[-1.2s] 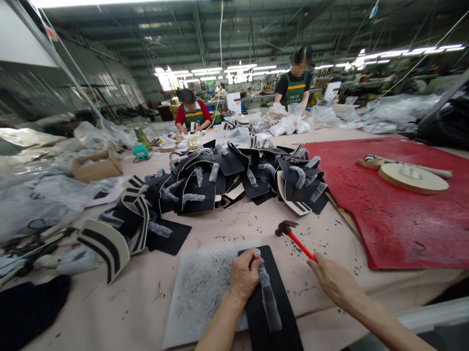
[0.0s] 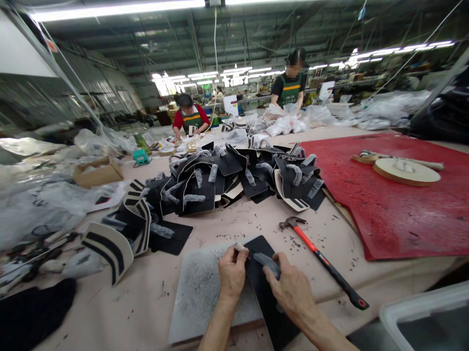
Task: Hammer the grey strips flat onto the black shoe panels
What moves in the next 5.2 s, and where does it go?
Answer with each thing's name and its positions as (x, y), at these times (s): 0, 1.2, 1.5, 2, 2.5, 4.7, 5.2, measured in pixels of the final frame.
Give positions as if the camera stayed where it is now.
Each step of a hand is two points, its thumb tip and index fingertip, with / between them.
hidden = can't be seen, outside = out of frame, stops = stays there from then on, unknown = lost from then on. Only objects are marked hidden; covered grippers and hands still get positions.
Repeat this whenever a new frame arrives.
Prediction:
red-handled claw hammer: (322, 259) (322, 259) (319, 259) (311, 259) (321, 224) (323, 265) (323, 265)
small punch with white grip: (240, 249) (250, 243) (252, 244) (251, 245) (255, 245) hidden hidden
black panel with grey strip: (270, 288) (271, 291) (270, 292) (270, 295) (269, 292) (269, 257) hidden
left hand: (246, 249)/(246, 253) (255, 245)/(256, 247) (256, 247)/(259, 246) (256, 246)/(258, 248) (257, 249)/(260, 252) (230, 259)/(234, 263) (233, 256)/(235, 260)
right hand: (270, 267)/(273, 262) (276, 265)/(276, 258) (318, 263)/(318, 261) (304, 249)/(306, 262) (312, 240)/(317, 247) unknown

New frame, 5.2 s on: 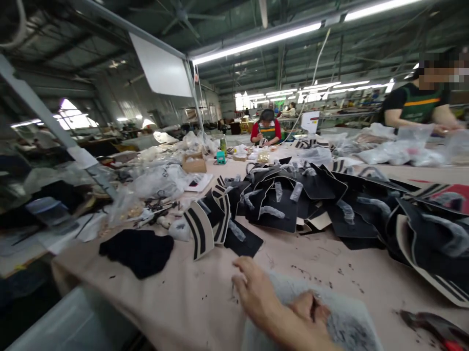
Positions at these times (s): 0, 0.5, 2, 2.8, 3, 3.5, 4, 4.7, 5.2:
red-handled claw hammer: (454, 345) (454, 345) (454, 345) (454, 345) outside outside outside outside outside
small punch with white grip: hidden hidden (360, 312) (365, 318) (371, 327) (374, 327) (373, 336) (363, 319) (321, 271)
black panel with grey strip: (243, 239) (244, 250) outside outside outside outside outside outside outside
right hand: (235, 281)/(229, 266) (233, 235)/(237, 233) outside outside outside outside outside outside outside

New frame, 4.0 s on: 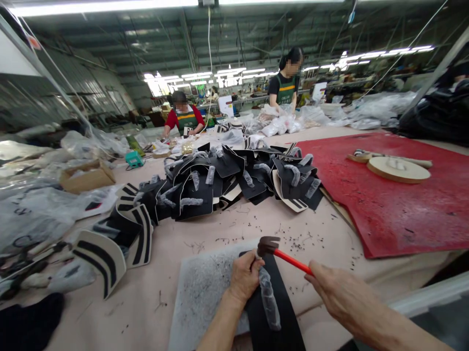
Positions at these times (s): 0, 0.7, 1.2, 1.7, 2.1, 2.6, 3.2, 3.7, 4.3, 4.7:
red-handled claw hammer: (311, 272) (323, 261) (323, 261) (323, 261) (323, 261) (323, 261) (307, 247) (305, 261) (305, 249) (305, 249)
small punch with white grip: (258, 256) (253, 250) (218, 235) (249, 240) (250, 240) (254, 242) (257, 243) (258, 250) (257, 245) hidden
black panel with grey strip: (272, 303) (273, 300) (272, 285) (270, 291) (270, 286) (275, 290) (274, 292) (273, 294) (270, 288) hidden
left hand: (258, 257)/(263, 259) (255, 251)/(256, 255) (224, 236)/(223, 236) (254, 240)/(255, 242) (255, 242)/(256, 242) (258, 246)/(261, 245) (259, 249)/(263, 252) (258, 249)/(262, 252) (259, 249)/(262, 253) (239, 253)/(238, 261)
right hand: (305, 269)/(312, 277) (277, 306)/(260, 294) (269, 264)/(271, 258) (261, 278)/(262, 267) (260, 277)/(262, 269) (299, 261)/(299, 253) (303, 250)/(306, 259) (302, 257)/(306, 266) (280, 280)/(263, 259) unknown

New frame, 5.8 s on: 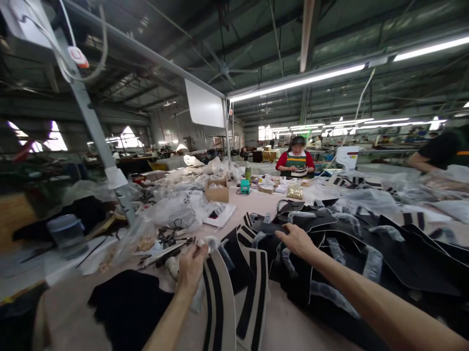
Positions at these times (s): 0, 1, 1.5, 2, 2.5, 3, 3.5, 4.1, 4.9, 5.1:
small punch with white grip: (202, 244) (249, 275) (266, 289) (249, 311) (223, 346) outside outside hidden hidden hidden
black panel with grey strip: (218, 297) (266, 346) outside hidden hidden outside hidden hidden hidden hidden
black panel with grey strip: (236, 258) (278, 311) (288, 323) (302, 340) outside stops
beige panel with black stripes: (254, 297) (254, 297) outside outside outside stops
left hand: (207, 245)/(208, 247) (251, 270)/(253, 270) (270, 286)/(270, 288) unknown

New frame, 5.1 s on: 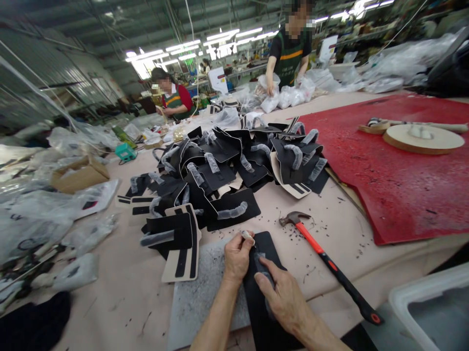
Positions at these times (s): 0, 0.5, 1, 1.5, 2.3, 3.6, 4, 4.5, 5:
red-handled claw hammer: (326, 259) (325, 262) (325, 236) (318, 254) (317, 260) (317, 260) (317, 260) (316, 259) (327, 257)
small punch with white grip: (248, 237) (254, 239) (255, 241) (255, 241) (243, 236) (248, 236) (252, 238) (257, 241) (258, 242)
black panel with grey strip: (268, 290) (271, 298) (270, 305) (269, 300) (270, 299) (269, 291) (271, 290) (275, 299) (275, 304)
left hand: (251, 238)/(253, 235) (256, 244)/(261, 243) (256, 246)/(261, 247) (255, 246)/(260, 249) (250, 236)/(252, 240) (251, 236)/(254, 238) (256, 240)/(258, 241) (260, 246)/(264, 247) (260, 249)/(264, 251)
right hand: (259, 274)/(258, 259) (324, 265)/(326, 263) (316, 250)/(320, 261) (312, 257)/(318, 265) (274, 296)/(260, 291) (267, 264)/(264, 272) (267, 264)/(265, 274) (307, 258)/(309, 251) (315, 260)/(321, 270)

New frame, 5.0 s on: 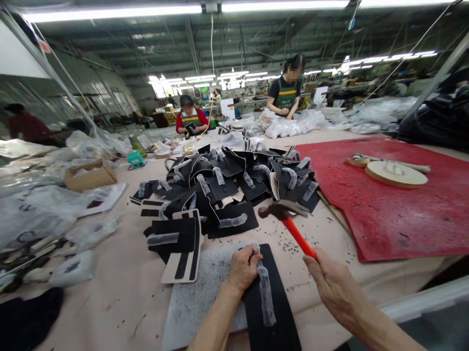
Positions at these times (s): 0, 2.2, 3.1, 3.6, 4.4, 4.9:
small punch with white grip: (256, 250) hidden (213, 254) (238, 245) (244, 248) (245, 251)
black panel with grey strip: (232, 220) (232, 220) (257, 289) (260, 297) (263, 303) (265, 300)
left hand: (257, 256)/(261, 259) (237, 251)/(236, 256) (220, 251)/(222, 251) (242, 245)/(243, 248) (247, 251)/(249, 253) (247, 255)/(251, 258)
right hand: (304, 261)/(309, 273) (191, 252)/(189, 242) (255, 277)/(256, 268) (254, 275)/(250, 280) (282, 262)/(281, 256) (297, 255)/(301, 265)

